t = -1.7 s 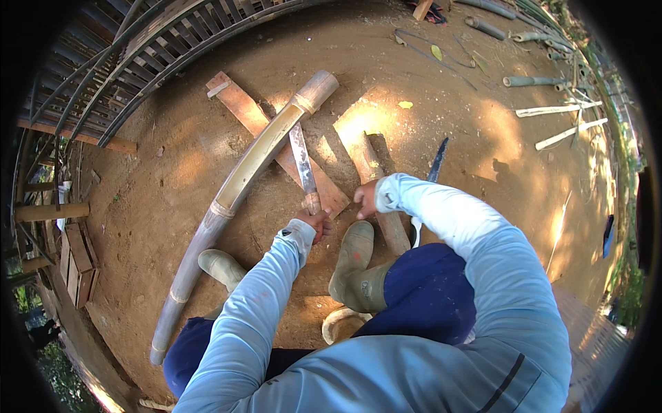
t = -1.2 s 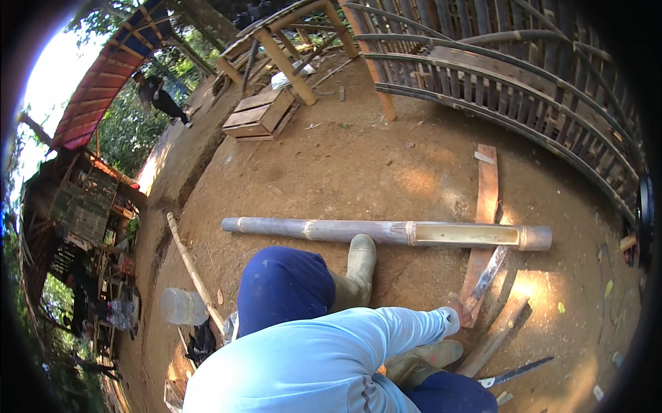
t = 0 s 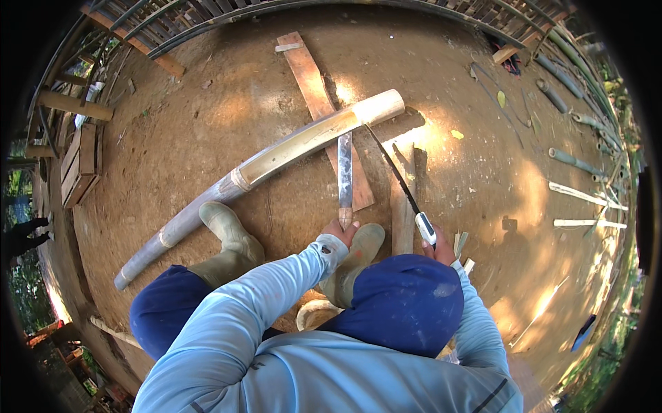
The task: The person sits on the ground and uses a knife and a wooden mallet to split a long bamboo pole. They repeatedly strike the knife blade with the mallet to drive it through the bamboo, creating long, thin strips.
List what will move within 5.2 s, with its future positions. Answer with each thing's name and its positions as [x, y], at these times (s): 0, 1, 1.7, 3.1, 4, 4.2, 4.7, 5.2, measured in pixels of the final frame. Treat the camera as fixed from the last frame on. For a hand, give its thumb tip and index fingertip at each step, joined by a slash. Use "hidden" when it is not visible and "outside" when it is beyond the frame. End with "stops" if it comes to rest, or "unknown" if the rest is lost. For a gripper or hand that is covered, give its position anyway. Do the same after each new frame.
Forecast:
machete with wooden handle: [345, 186] [341, 181] [344, 178] [339, 183] [340, 189] [338, 189] [337, 189] [334, 180]
hand saw with white handle: [405, 190] [390, 167] [398, 165] [395, 180] [408, 180] [410, 182] [409, 181] [458, 230]
left hand: [354, 223]/[345, 231] [351, 221]/[336, 224] [349, 220]/[336, 223] [344, 227]/[329, 228] [339, 234]/[326, 231] [336, 234]/[322, 232] [335, 233]/[322, 231] [340, 225]/[331, 229]
right hand: [423, 239]/[428, 222] [413, 210]/[420, 192] [421, 209]/[430, 192] [414, 240]/[421, 216] [441, 246]/[446, 228] [435, 252]/[441, 238] [445, 263]/[448, 250] [452, 266]/[467, 249]

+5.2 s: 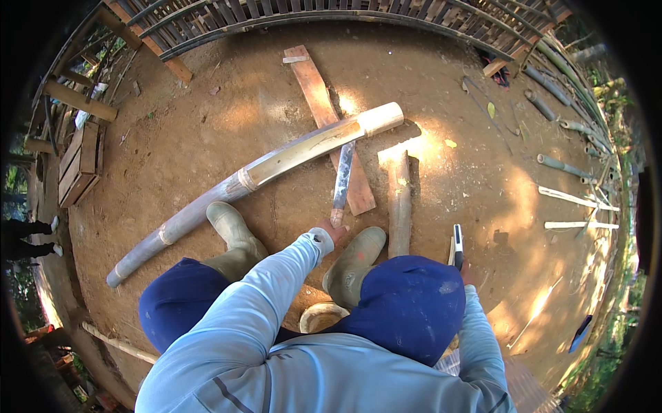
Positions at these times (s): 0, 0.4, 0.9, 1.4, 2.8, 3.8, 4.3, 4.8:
long notched bamboo pole: [246, 180] [246, 180] [246, 180] [246, 180] [277, 173] [278, 170] [279, 164] [279, 164]
machete with wooden handle: [341, 186] [341, 188] [339, 183] [349, 182] [401, 179] [391, 183] [387, 177] [382, 174]
hand saw with white handle: [457, 235] [440, 202] stops
left hand: [347, 229]/[337, 234] [340, 237]/[333, 242] [341, 236]/[336, 230] [362, 237]/[360, 233] [268, 196]/[261, 171] [265, 194]/[260, 171] [360, 224]/[343, 203] [409, 207]/[401, 213]
right hand: [452, 270]/[465, 254] [407, 234]/[423, 215] [320, 210]/[320, 213] [337, 217]/[341, 216] [414, 202]/[409, 201] [391, 218]/[392, 207] [399, 206]/[395, 211] [380, 206]/[378, 206]

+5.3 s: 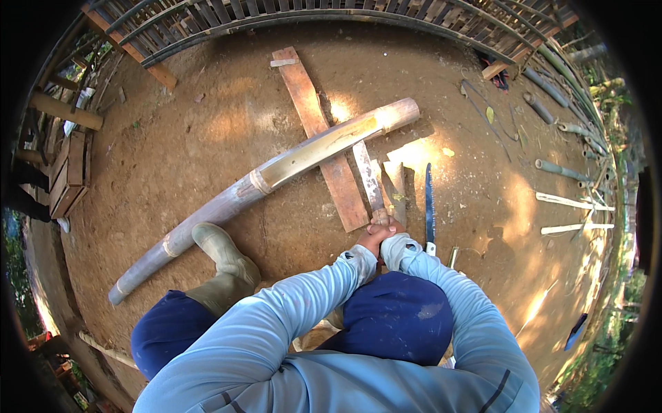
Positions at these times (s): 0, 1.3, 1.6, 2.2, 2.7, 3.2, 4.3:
machete with wooden handle: [370, 186] [367, 173] [355, 174] [336, 167] [335, 166] [339, 162] [315, 179]
wooden log mallet: [395, 196] [395, 196] [395, 196] [395, 196] [388, 219] [446, 187] [353, 188]
left hand: [392, 228]/[393, 227] [229, 213]/[218, 185] [244, 220]/[233, 186] [318, 206]/[301, 201] [315, 200]/[292, 204] [320, 195]/[298, 194] [304, 212]/[292, 211]
right hand: [371, 226]/[375, 219] [375, 195]/[372, 194] [336, 192]/[339, 194] [345, 208]/[348, 187] [375, 270]/[400, 252] [414, 246]/[434, 233] [379, 253]/[392, 220]

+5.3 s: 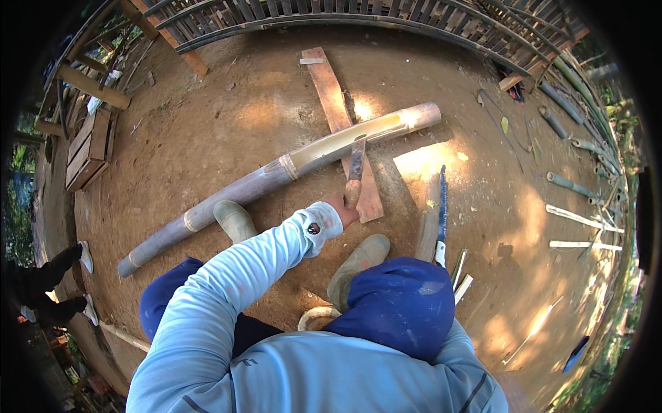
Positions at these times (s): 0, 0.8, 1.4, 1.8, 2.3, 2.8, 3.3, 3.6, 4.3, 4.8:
long notched bamboo pole: [289, 166] [289, 166] [289, 166] [289, 166] [289, 166] [289, 166] [289, 166] [308, 139] [276, 149] [276, 149]
machete with wooden handle: [356, 170] [362, 177] [360, 171] [364, 170] [364, 170] [367, 171] [399, 203] [386, 202] [386, 150] [375, 174]
wooden log mallet: [428, 229] [418, 206] stops
thin bamboo strip: hidden hidden hidden hidden hidden [343, 130] [351, 134] [347, 131] [356, 101] [370, 136]
left hand: [358, 214]/[344, 211] [373, 231]/[365, 222] [377, 223]/[368, 211] [382, 225]/[375, 220] [384, 226]/[377, 217] [399, 233]/[394, 228] [313, 173]/[310, 158] [304, 154]/[302, 141] [319, 104]/[308, 103] [353, 168]/[357, 171]
right hand: [400, 262]/[429, 244] [360, 196]/[350, 196] [351, 198]/[352, 204] [357, 201]/[360, 205] [360, 203]/[367, 201] [366, 208]/[375, 202] [390, 240]/[402, 233] [396, 247]/[405, 229] [410, 177]/[409, 165] [392, 205]/[397, 189]

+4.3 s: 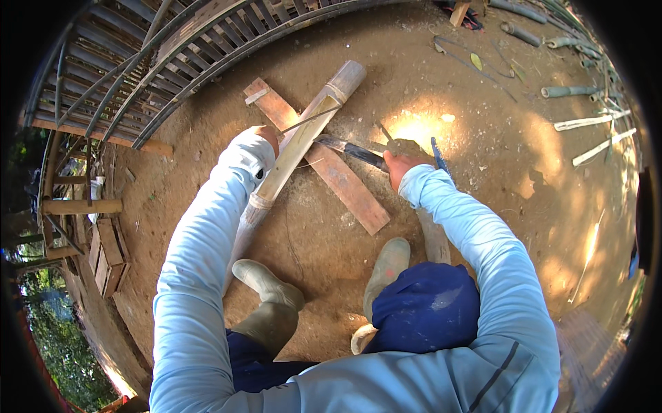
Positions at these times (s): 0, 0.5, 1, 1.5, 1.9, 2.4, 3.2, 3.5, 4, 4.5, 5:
machete with wooden handle: [362, 154] [363, 182] [364, 155] [366, 110] [356, 91] [364, 111] [366, 115] [353, 102] [366, 113] [345, 82] [358, 116]
thin bamboo strip: [308, 120] [337, 150] [317, 134] [318, 148] [331, 151] [338, 147] [348, 162] [350, 163] [351, 166] [353, 172] [357, 168]
left hand: [273, 143]/[263, 146] [336, 189]/[340, 191] [287, 169]/[292, 172] [309, 192]/[315, 197] [333, 194]/[337, 197] [345, 196]/[349, 198] [350, 206]/[351, 208] [352, 205]/[353, 209] [351, 208]/[352, 209] [352, 213]/[354, 215] [357, 212]/[363, 215]
right hand: [397, 171]/[392, 157] [392, 206]/[392, 186] [389, 184]/[392, 166] [391, 142]/[396, 129] [388, 132]/[389, 112] [394, 125]/[392, 109] [396, 128]/[396, 113] [390, 124]/[387, 110] [397, 127]/[392, 111] [388, 124]/[383, 101] [399, 146]/[392, 127]

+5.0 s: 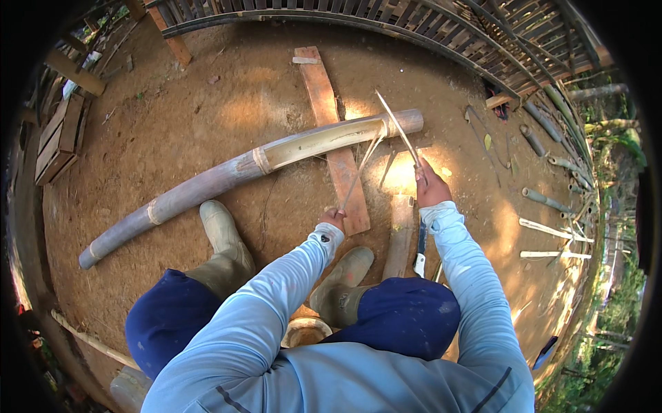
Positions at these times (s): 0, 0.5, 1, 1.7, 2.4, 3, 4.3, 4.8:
long notched bamboo pole: [262, 160] [262, 160] [262, 160] [262, 160] [262, 160] [262, 160] [257, 167] [267, 176]
machete with wooden handle: [401, 134] [404, 142] [406, 144] [412, 145] [436, 158] hidden [472, 267] [407, 240]
thin bamboo strip: [358, 173] [357, 174] [360, 175] [352, 165] [346, 195] [323, 253] [345, 251] [345, 251]
left hand: [340, 210]/[341, 215] [339, 208]/[343, 215] [337, 208]/[345, 214] [322, 197]/[325, 199] [309, 228]/[308, 231] [281, 264]/[272, 255] [241, 194]/[239, 152] [246, 200]/[250, 167]
right hand: [420, 176]/[422, 158] [419, 180]/[424, 164] [421, 186]/[424, 170] [425, 189]/[429, 173] [439, 192]/[446, 182] [427, 291]/[434, 293] [467, 301]/[475, 297] [416, 278]/[427, 270]

